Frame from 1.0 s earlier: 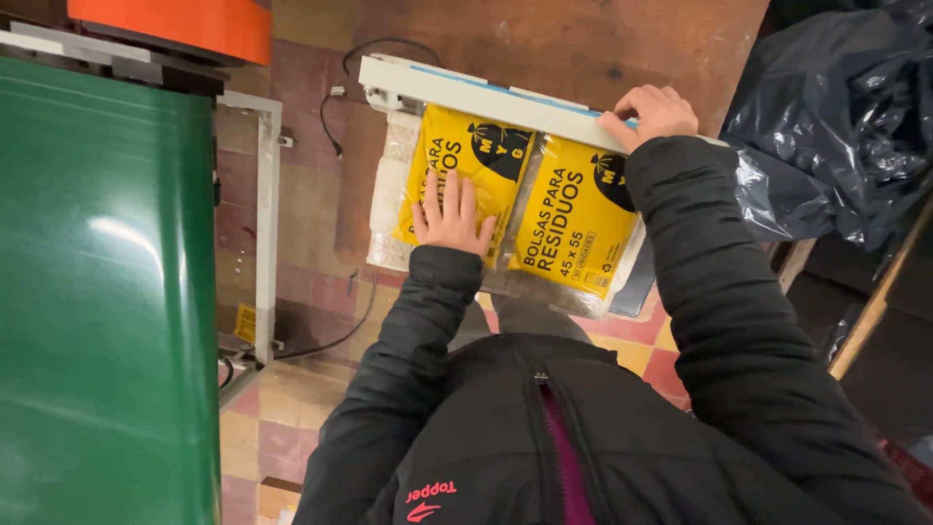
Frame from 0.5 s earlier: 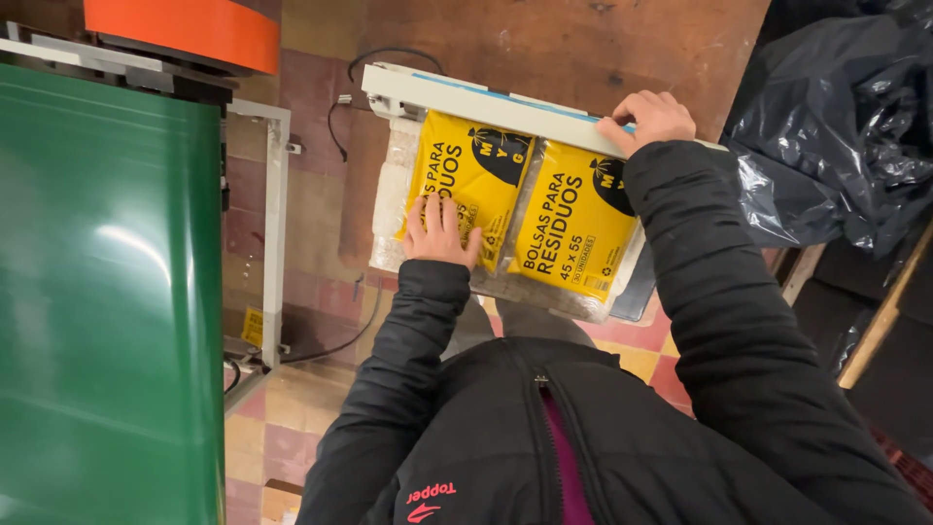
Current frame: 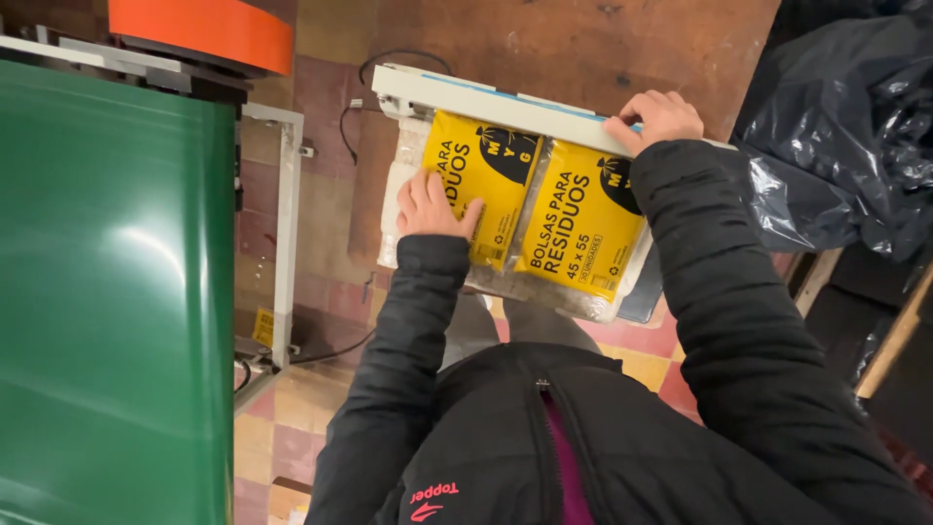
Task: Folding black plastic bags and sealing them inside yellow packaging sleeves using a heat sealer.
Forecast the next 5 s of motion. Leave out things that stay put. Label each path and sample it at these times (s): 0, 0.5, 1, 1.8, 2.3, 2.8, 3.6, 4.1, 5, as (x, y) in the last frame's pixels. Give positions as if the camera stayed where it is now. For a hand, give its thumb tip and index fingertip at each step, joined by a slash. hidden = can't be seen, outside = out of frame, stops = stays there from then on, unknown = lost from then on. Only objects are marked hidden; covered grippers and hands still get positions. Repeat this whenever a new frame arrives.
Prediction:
yellow packet of trash bags: (481, 187) (487, 185) (488, 206) (477, 234) outside outside hidden hidden hidden
yellow packet of trash bags: (583, 222) (583, 222) (593, 223) (564, 260) outside outside hidden hidden hidden
white heat sealer arm: (551, 120) (559, 119) (577, 123) (577, 123) hidden hidden hidden hidden hidden
left hand: (476, 202)/(439, 178) (484, 189)/(424, 150) (469, 209)/(451, 190) (451, 262)/(439, 242) outside outside outside outside (69, 463)/(30, 471)
right hand: (610, 123)/(627, 124) (637, 115)/(643, 115) (614, 227)/(647, 216) (585, 271)/(588, 244) (243, 482)/(214, 472) outside (329, 489)/(331, 481) (205, 437)/(202, 434) (52, 402)/(79, 386)

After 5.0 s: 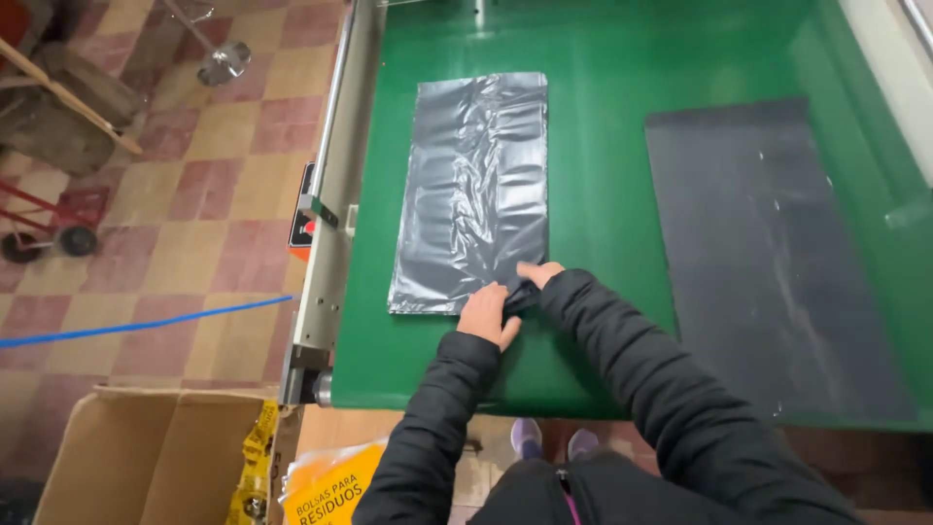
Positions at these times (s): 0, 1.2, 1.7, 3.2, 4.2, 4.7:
stack of black plastic bags: (474, 194) (525, 221) (525, 254) (550, 281) (524, 285) (524, 285)
stack of black plastic bags: (773, 255) (773, 255) (773, 255) (773, 255) (737, 264) (732, 246)
left hand: (510, 318)/(503, 290) (462, 237)/(460, 236) (447, 234)/(443, 230) (493, 251)/(513, 284) (731, 405)/(744, 380) (697, 219)/(688, 231)
right hand: (520, 260)/(521, 266) (559, 149)/(577, 152) (597, 243)/(591, 233) (580, 324)/(574, 314) (873, 382)/(904, 379) (885, 221)/(879, 232)

